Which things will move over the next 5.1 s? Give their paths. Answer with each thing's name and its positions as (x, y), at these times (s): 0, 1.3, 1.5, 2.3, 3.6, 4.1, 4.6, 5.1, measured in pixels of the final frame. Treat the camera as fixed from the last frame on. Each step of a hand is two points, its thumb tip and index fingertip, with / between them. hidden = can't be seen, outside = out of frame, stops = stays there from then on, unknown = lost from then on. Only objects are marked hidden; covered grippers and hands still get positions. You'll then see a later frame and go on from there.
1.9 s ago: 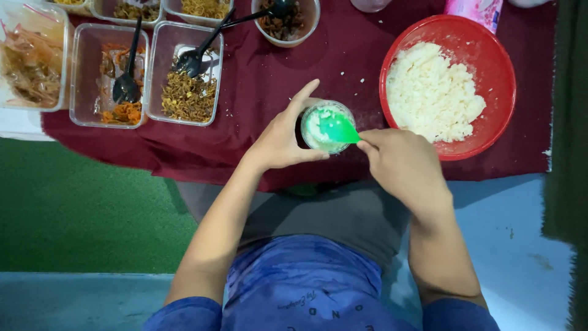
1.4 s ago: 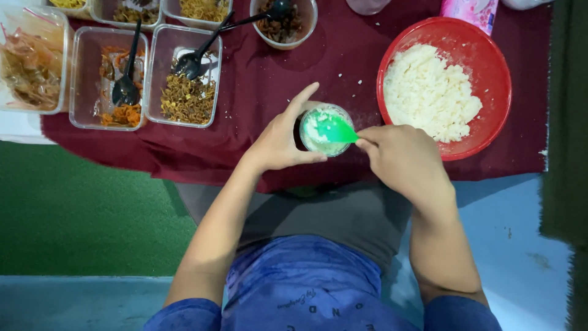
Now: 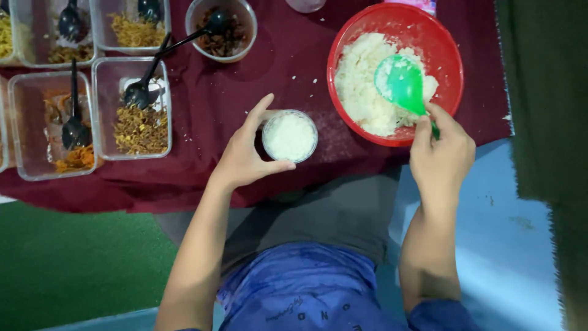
green plastic rice paddle: (410, 92) (388, 93) (383, 92) (375, 104) (293, 135) (315, 123) (309, 132) (300, 141)
right hand: (426, 118)/(425, 105) (398, 119)/(401, 103) (392, 120)/(397, 103) (394, 127)/(395, 113) (320, 152)/(313, 150) (333, 150)/(333, 140) (331, 140)/(328, 143) (321, 149)/(317, 150)

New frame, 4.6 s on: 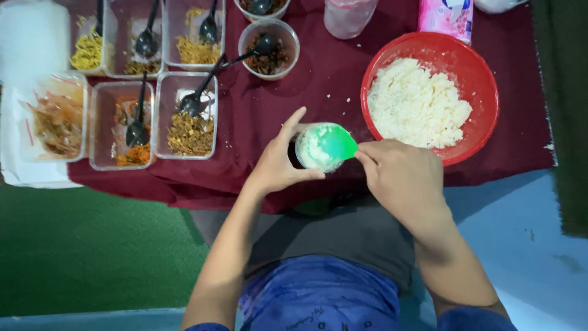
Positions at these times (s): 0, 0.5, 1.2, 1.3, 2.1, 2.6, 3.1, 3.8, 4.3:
green plastic rice paddle: (342, 144) (333, 152) (330, 157) (332, 153) (337, 143) (340, 157) (333, 152) (335, 148) (337, 147)
left hand: (322, 179)/(303, 108) (321, 179)/(304, 106) (321, 181)/(307, 111) (321, 178)/(306, 110) (321, 175)/(304, 107) (320, 175)/(309, 108) (321, 177)/(307, 110) (320, 175)/(308, 110) (284, 129)/(279, 151)
right hand: (363, 153)/(359, 156) (352, 162)/(348, 163) (353, 163)/(350, 163) (357, 160)/(353, 163) (363, 154)/(359, 162) (364, 162)/(362, 170) (354, 161)/(345, 159) (359, 157)/(350, 154) (362, 162)/(358, 150)

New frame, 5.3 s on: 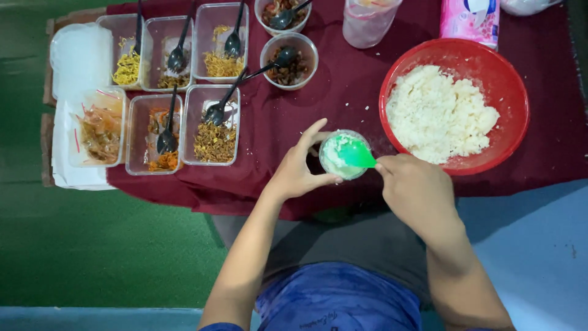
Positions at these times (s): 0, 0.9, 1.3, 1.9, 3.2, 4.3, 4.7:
green plastic rice paddle: (358, 154) (361, 159) (365, 155) (352, 167) (373, 137) (354, 161) (352, 158)
right hand: (384, 166)/(381, 167) (387, 172)/(376, 171) (384, 169)/(382, 164) (373, 174)/(369, 173) (383, 156)/(390, 149) (374, 169)/(368, 170) (373, 167)/(368, 167)

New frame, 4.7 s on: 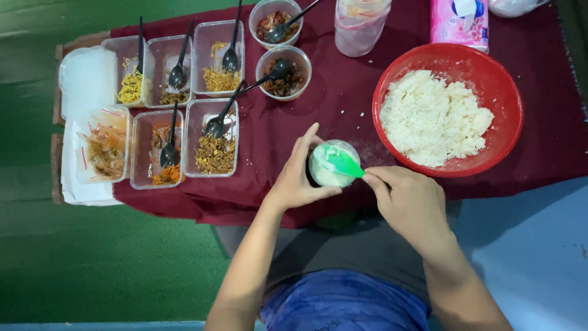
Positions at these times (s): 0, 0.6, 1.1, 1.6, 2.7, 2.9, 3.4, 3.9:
right hand: (368, 173)/(364, 173) (370, 174)/(368, 176) (369, 175)/(367, 179) (370, 184)/(366, 187) (370, 172)/(363, 168) (369, 173)/(365, 168) (372, 171)/(368, 168) (374, 171)/(370, 167)

